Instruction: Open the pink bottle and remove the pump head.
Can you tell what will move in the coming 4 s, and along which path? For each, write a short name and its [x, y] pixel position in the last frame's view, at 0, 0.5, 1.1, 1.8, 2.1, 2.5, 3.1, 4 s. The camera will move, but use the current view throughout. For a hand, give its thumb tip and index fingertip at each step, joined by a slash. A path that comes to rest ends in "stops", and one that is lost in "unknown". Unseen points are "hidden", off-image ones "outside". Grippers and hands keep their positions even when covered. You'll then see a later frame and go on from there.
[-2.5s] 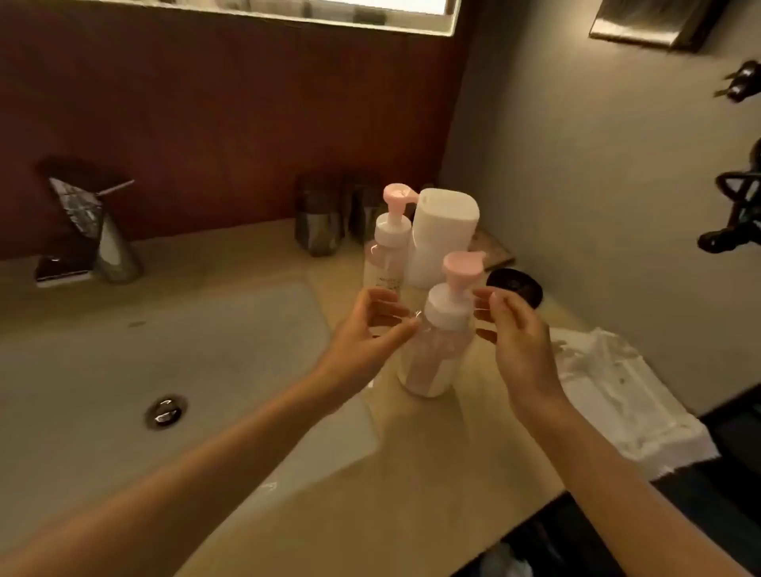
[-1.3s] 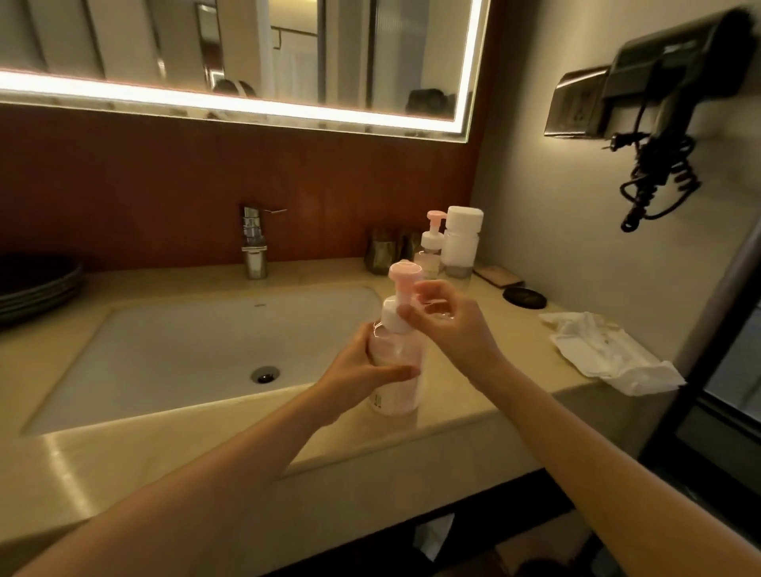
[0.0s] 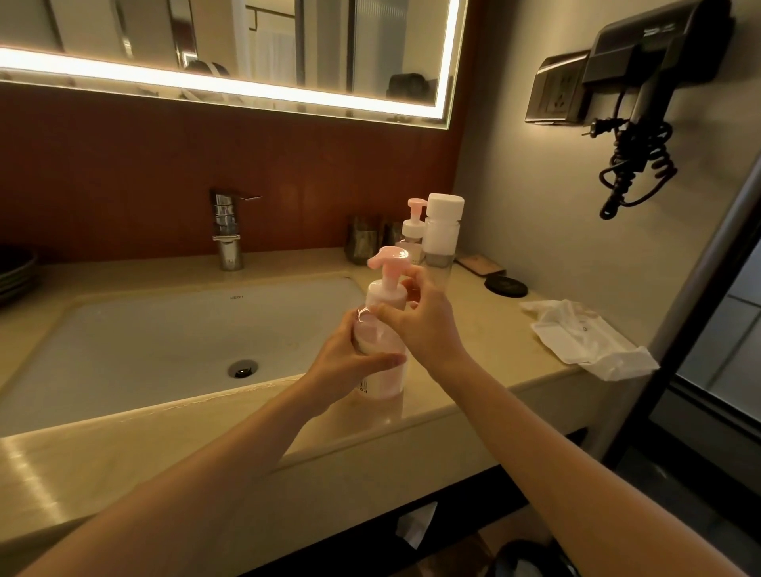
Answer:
left hand: [405, 351]/[376, 307] [405, 355]/[381, 307] [412, 359]/[382, 309] [408, 356]/[379, 307] [414, 359]/[381, 310] [412, 359]/[381, 310] [406, 361]/[380, 313] [410, 368]/[384, 325]

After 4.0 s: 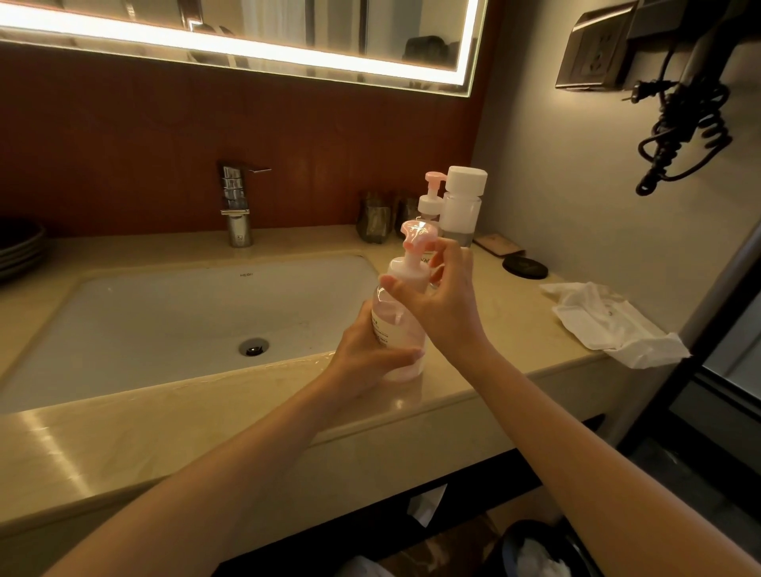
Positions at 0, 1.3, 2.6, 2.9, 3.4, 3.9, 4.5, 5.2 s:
pink translucent bottle: [400, 332] [451, 307] [481, 274] stops
pink pump head: [414, 251] [585, 234] [507, 292] [507, 291] [514, 300] stops
pink translucent bottle: [429, 220] [429, 220] [427, 238] [424, 239] [415, 268] [419, 314] [407, 320] [403, 320]
pink pump head: [433, 193] [433, 193] [435, 195] [429, 194] [418, 216] [427, 244] [423, 243] [421, 246]
left hand: [427, 351]/[400, 305] [463, 358]/[438, 301] [431, 257]/[413, 223] [431, 254]/[408, 229] [422, 288]/[396, 252] [436, 332]/[411, 281] [431, 340]/[406, 295] [434, 340]/[407, 296]
right hand: [384, 270]/[422, 237] [574, 222]/[593, 210] [493, 285]/[503, 298] [497, 282]/[504, 290] [527, 219]/[527, 217] [414, 259]/[449, 242] [405, 250]/[439, 233] [403, 269]/[435, 234]

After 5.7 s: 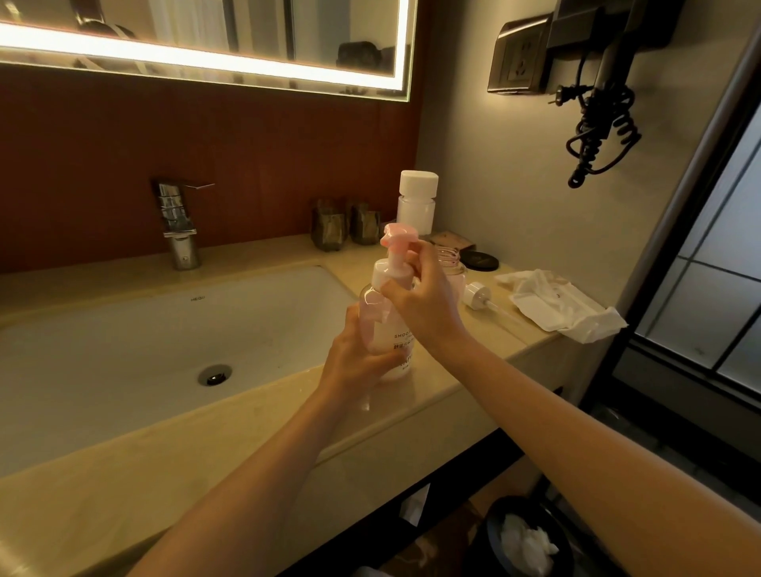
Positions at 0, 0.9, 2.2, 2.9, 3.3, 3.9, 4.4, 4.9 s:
pink translucent bottle: [388, 332] [387, 333] [386, 332] [413, 312] [441, 290] [454, 285] stops
pink pump head: [396, 255] [391, 256] [393, 256] [547, 244] [508, 287] [510, 285] [524, 294] [546, 314]
left hand: [410, 347]/[379, 308] [413, 345]/[380, 302] [412, 348]/[380, 307] [432, 336]/[404, 298] [461, 310]/[430, 278] [438, 278]/[401, 257] [387, 289]/[370, 278] [342, 310]/[332, 302]
right hand: [375, 272]/[398, 239] [370, 276]/[396, 235] [372, 273]/[404, 234] [533, 236]/[554, 213] [499, 277]/[514, 263] [511, 272]/[511, 268] [505, 279]/[509, 286] [501, 308]/[515, 302]

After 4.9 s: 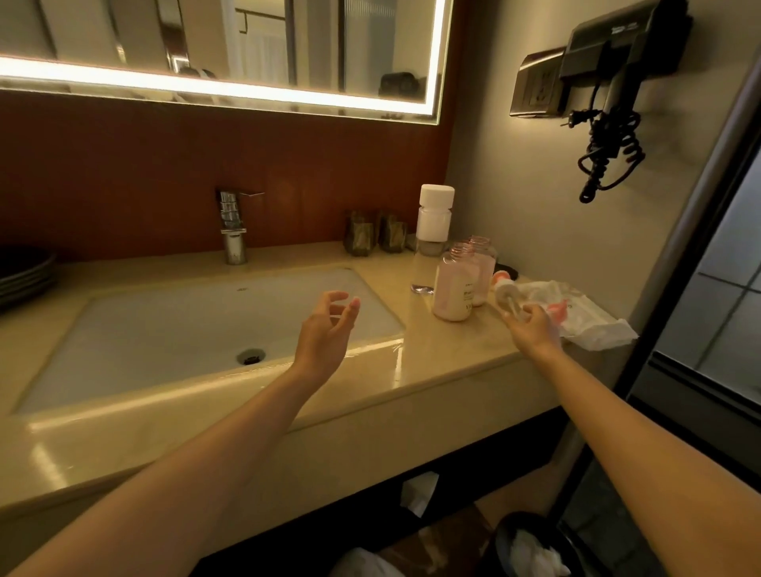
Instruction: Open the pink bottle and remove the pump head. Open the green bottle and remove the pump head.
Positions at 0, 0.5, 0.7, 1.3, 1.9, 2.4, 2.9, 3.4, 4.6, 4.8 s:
pink pump head: [542, 316] [538, 312] [531, 306] [530, 310] [542, 313] hidden hidden hidden hidden hidden
left hand: [355, 297]/[349, 292] [400, 301]/[393, 298] [425, 296]/[418, 294] [437, 295]/[433, 295] [402, 272]/[402, 272] [115, 270]/[118, 272] outside outside outside outside
right hand: [502, 310]/[519, 307] [502, 330]/[510, 316] [495, 328]/[507, 310] [537, 311]/[543, 307] [478, 266]/[481, 258] [159, 250]/[165, 244] outside outside outside outside

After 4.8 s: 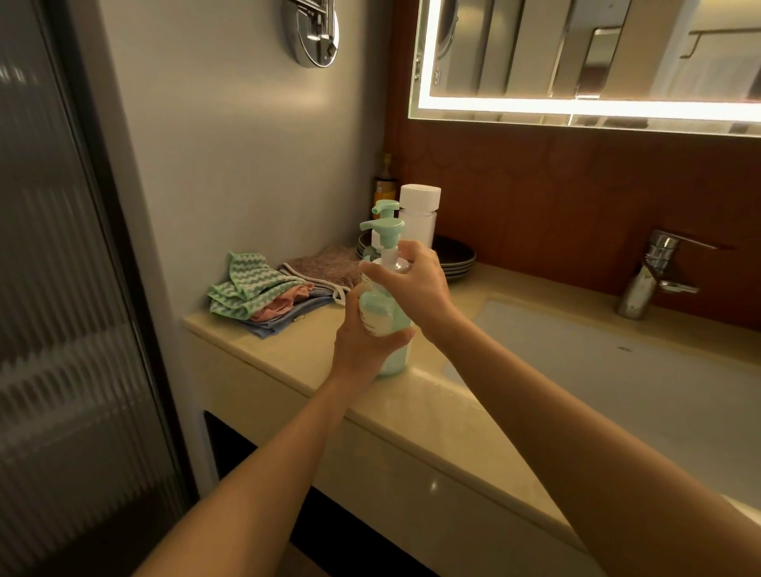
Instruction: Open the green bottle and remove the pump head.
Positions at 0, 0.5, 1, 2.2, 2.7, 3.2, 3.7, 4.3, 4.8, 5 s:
green translucent bottle: [385, 330] [385, 329] [385, 329] [385, 330] [386, 327] [356, 305] [332, 287] stops
green pump head: [389, 247] [389, 246] [391, 247] [388, 247] [389, 248] [516, 206] [436, 302] [431, 320] stops
green translucent bottle: [367, 259] [367, 259] [367, 259] [367, 259] [367, 259] [367, 259] [367, 259] [367, 259] [399, 269] [410, 279]
green pump head: [384, 214] [384, 214] [384, 214] [384, 214] [384, 214] [384, 214] [384, 214] [384, 214] [389, 226] [403, 232]
left hand: [411, 327]/[371, 281] [412, 327]/[372, 281] [411, 326]/[373, 282] [414, 327]/[371, 281] [412, 325]/[371, 280] [382, 322]/[335, 274] [330, 309]/[307, 278] [406, 282]/[358, 244] [411, 276]/[360, 248] [424, 288]/[377, 264]
right hand: [362, 259]/[391, 243] [362, 254]/[399, 243] [375, 250]/[402, 249] [375, 251]/[401, 243] [363, 270]/[390, 250] [497, 196]/[501, 212] [418, 301]/[438, 314] [429, 302]/[440, 317] [434, 312]/[441, 319] [434, 314]/[442, 319]

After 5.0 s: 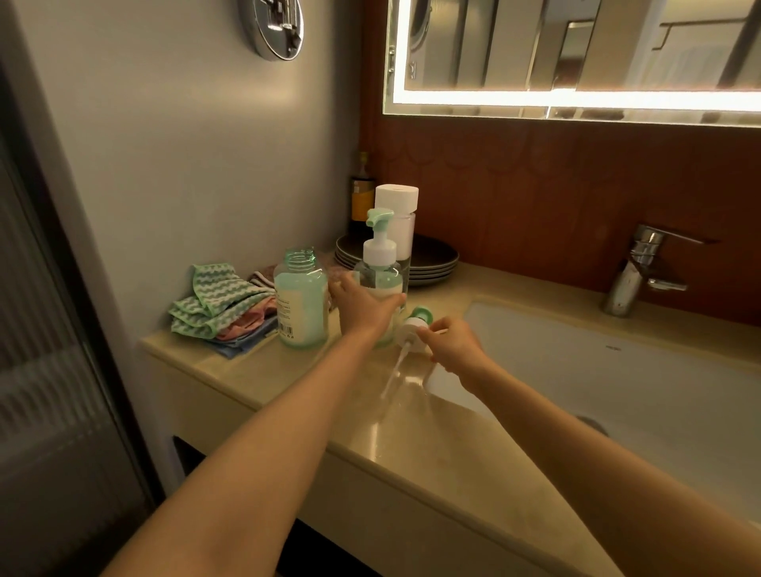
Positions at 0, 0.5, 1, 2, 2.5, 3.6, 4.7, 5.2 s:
green translucent bottle: [379, 302] [339, 370] [296, 399] [293, 390] [295, 390] [291, 389] [273, 388] [282, 381]
green pump head: [379, 238] [352, 266] [343, 271] [342, 270] [339, 269] [343, 268] [341, 268] [337, 267]
left hand: [405, 296]/[354, 272] [382, 330]/[340, 301] [386, 339]/[339, 307] [385, 341]/[343, 307] stops
right hand: [417, 323]/[425, 328] [379, 275]/[396, 262] [336, 285]/[364, 245] [348, 263]/[369, 244] [336, 266]/[376, 245] [343, 268]/[382, 244] [334, 275]/[384, 235] [328, 271]/[377, 238]

